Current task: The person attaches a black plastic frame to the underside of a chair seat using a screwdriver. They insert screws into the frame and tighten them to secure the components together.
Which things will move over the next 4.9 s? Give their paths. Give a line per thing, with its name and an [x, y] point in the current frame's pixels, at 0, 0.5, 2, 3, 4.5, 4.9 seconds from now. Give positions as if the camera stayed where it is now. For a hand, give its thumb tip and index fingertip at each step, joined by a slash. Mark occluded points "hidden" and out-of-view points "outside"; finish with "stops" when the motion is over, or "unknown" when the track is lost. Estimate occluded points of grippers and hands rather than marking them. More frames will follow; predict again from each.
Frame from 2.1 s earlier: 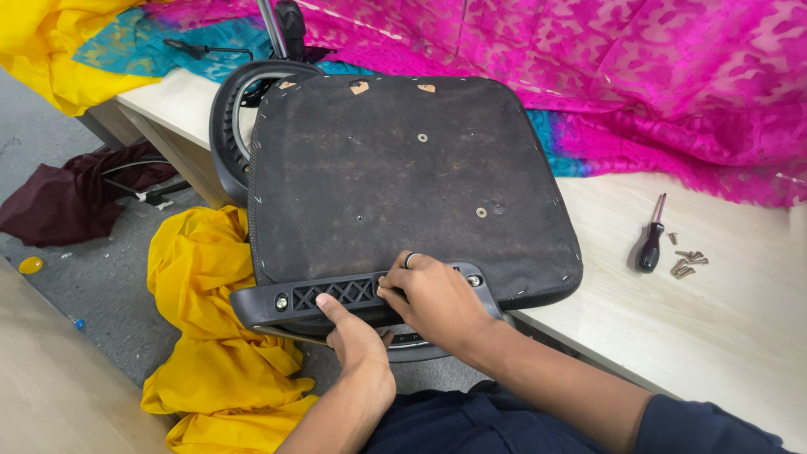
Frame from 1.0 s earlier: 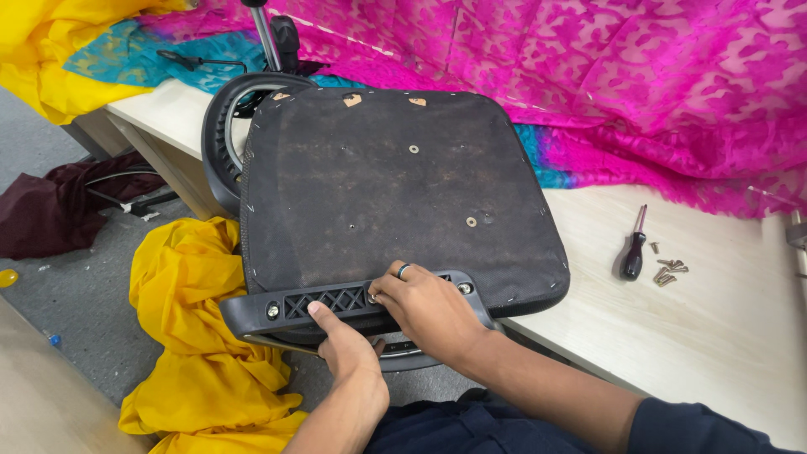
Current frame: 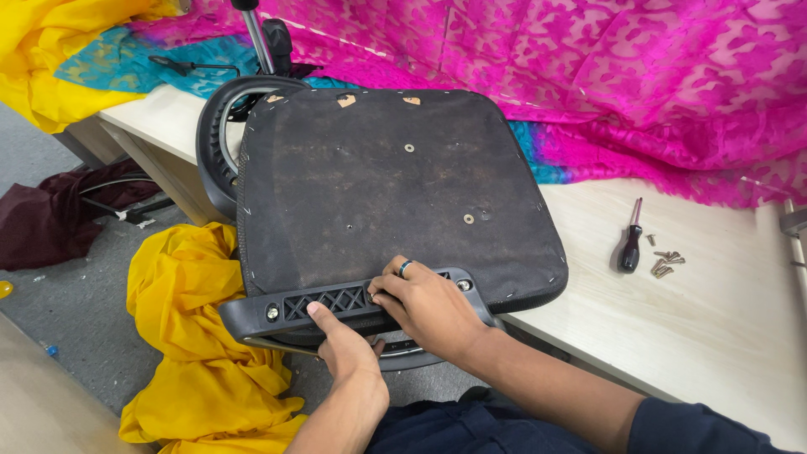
left hand: [309, 308]/[355, 319] [310, 307]/[359, 318] [311, 306]/[357, 318] [309, 304]/[351, 317] [254, 325]/[295, 341] [178, 302]/[191, 313]
right hand: [376, 299]/[375, 288] [376, 299]/[374, 289] [375, 299]/[382, 290] [375, 299]/[378, 281] [468, 253]/[464, 248] [499, 248]/[525, 226]

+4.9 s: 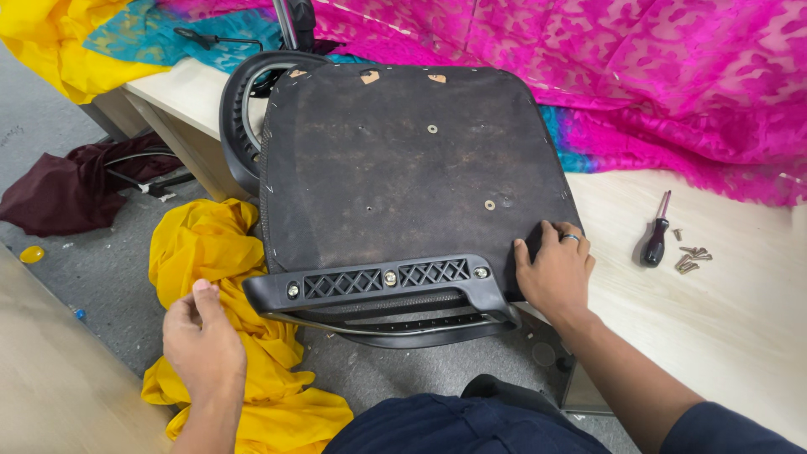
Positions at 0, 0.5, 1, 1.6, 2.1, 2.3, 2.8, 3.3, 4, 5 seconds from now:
black chair seat: [419, 182] [416, 186] [414, 187] [409, 189] [420, 204] [440, 215] [463, 222] [459, 228] [465, 223] [471, 224]
black plastic armrest frame: [380, 290] [377, 297] [379, 300] [367, 303] [370, 320] [387, 332] [399, 330] [397, 331] [409, 330] [403, 336]
left hand: [198, 280]/[209, 291] [236, 229]/[253, 246] [272, 234]/[276, 252] [290, 211]/[266, 247] [299, 226]/[285, 258] [319, 237]/[305, 264] [347, 224]/[324, 246] [346, 230]/[322, 256] [355, 229]/[309, 214] [457, 263]/[428, 223]
right hand: [519, 244]/[548, 222] [534, 245]/[576, 259] [534, 246]/[564, 260] [542, 236]/[559, 264] [564, 251]/[577, 292] [593, 267]/[608, 310] [628, 301]/[643, 353] [630, 308]/[652, 364] [639, 283]/[684, 299] [659, 283]/[659, 310]

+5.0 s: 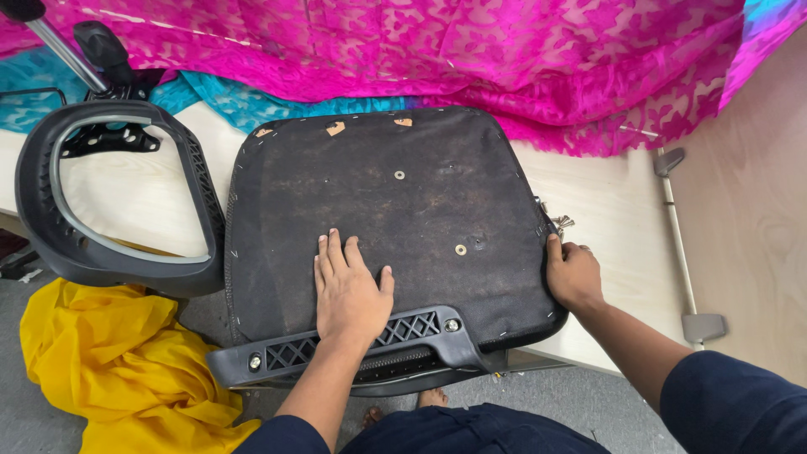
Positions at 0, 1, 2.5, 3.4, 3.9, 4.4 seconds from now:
black-handled screwdriver: hidden [555, 229] [528, 211] [513, 259] [535, 280] [523, 291]
left hand: [386, 268]/[347, 236] [384, 267]/[348, 238] [454, 335]/[446, 324] stops
right hand: [553, 234]/[557, 255] [547, 241]/[558, 233] [531, 197]/[539, 192] [505, 262]/[526, 212] [529, 278]/[562, 225] [514, 297]/[538, 242]

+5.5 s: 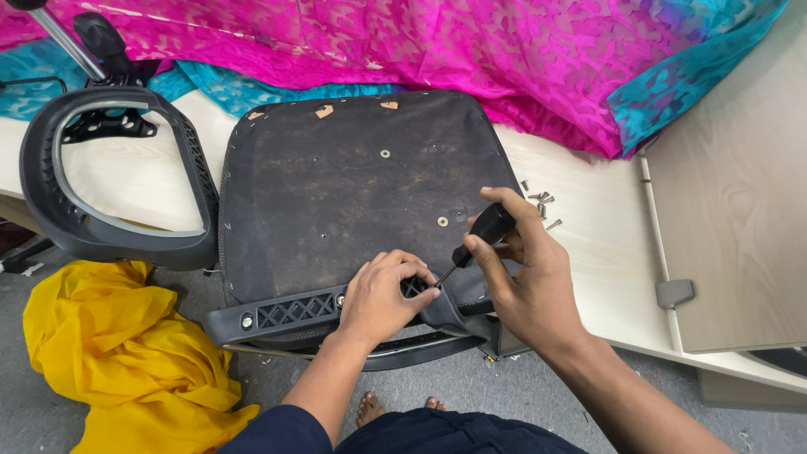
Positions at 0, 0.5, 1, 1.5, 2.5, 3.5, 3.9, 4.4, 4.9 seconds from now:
black-handled screwdriver: [478, 237] [469, 238] [465, 239] [461, 244] [478, 247] [449, 247] [448, 244] [442, 244] [448, 237]
silver screw: [436, 288] [437, 287] [436, 287] [442, 287] [458, 292] [448, 298] [440, 295] stops
left hand: [436, 297]/[428, 287] [435, 295]/[428, 288] [434, 296]/[431, 284] [438, 293]/[429, 256] [435, 294]/[424, 270] [436, 292]/[427, 274] stops
right hand: [471, 245]/[487, 193] [479, 237]/[473, 184] [464, 248]/[456, 201] [459, 248]/[454, 206] [494, 251]/[478, 197] [433, 250]/[423, 221] [437, 245]/[428, 211] [430, 243]/[424, 202] [447, 238]/[429, 198]

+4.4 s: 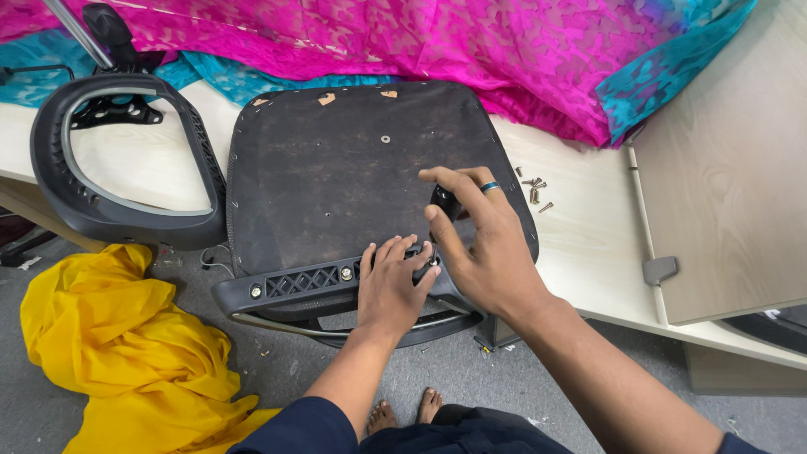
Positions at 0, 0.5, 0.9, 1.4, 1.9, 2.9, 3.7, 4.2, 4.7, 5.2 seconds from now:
black-handled screwdriver: [443, 211] [448, 205] [456, 204] [458, 202] [459, 208] [464, 218] [474, 225] [475, 226] [476, 216] [473, 212]
silver screw: [435, 262] [440, 261] [444, 259] [448, 258] [453, 258] [456, 270] [451, 268] [446, 265] [443, 262] [446, 257]
left hand: [436, 271]/[427, 248] [438, 270]/[430, 253] [443, 268]/[431, 254] [439, 269]/[431, 254] [438, 267]/[435, 253] [431, 258]/[433, 255] [419, 232]/[402, 250] [416, 227]/[402, 254] stops
right hand: [432, 210]/[426, 172] [448, 206]/[431, 169] [450, 205]/[442, 164] [461, 191]/[446, 152] [465, 203]/[444, 165] [463, 200]/[435, 177] [473, 227]/[473, 206] [474, 217]/[493, 209] [472, 201]/[491, 193] [471, 212]/[476, 179]

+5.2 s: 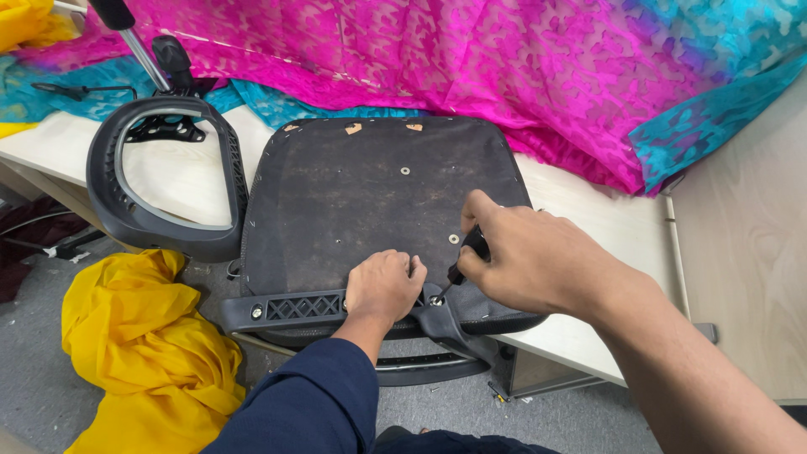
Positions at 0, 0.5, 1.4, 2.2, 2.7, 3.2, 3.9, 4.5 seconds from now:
right hand: [463, 256]/[474, 222] [467, 236]/[486, 242] [476, 251]/[502, 245] [474, 259]/[484, 220] [463, 246]/[476, 229] [468, 252]/[471, 227] [465, 245]/[476, 226] [475, 252]/[474, 217]

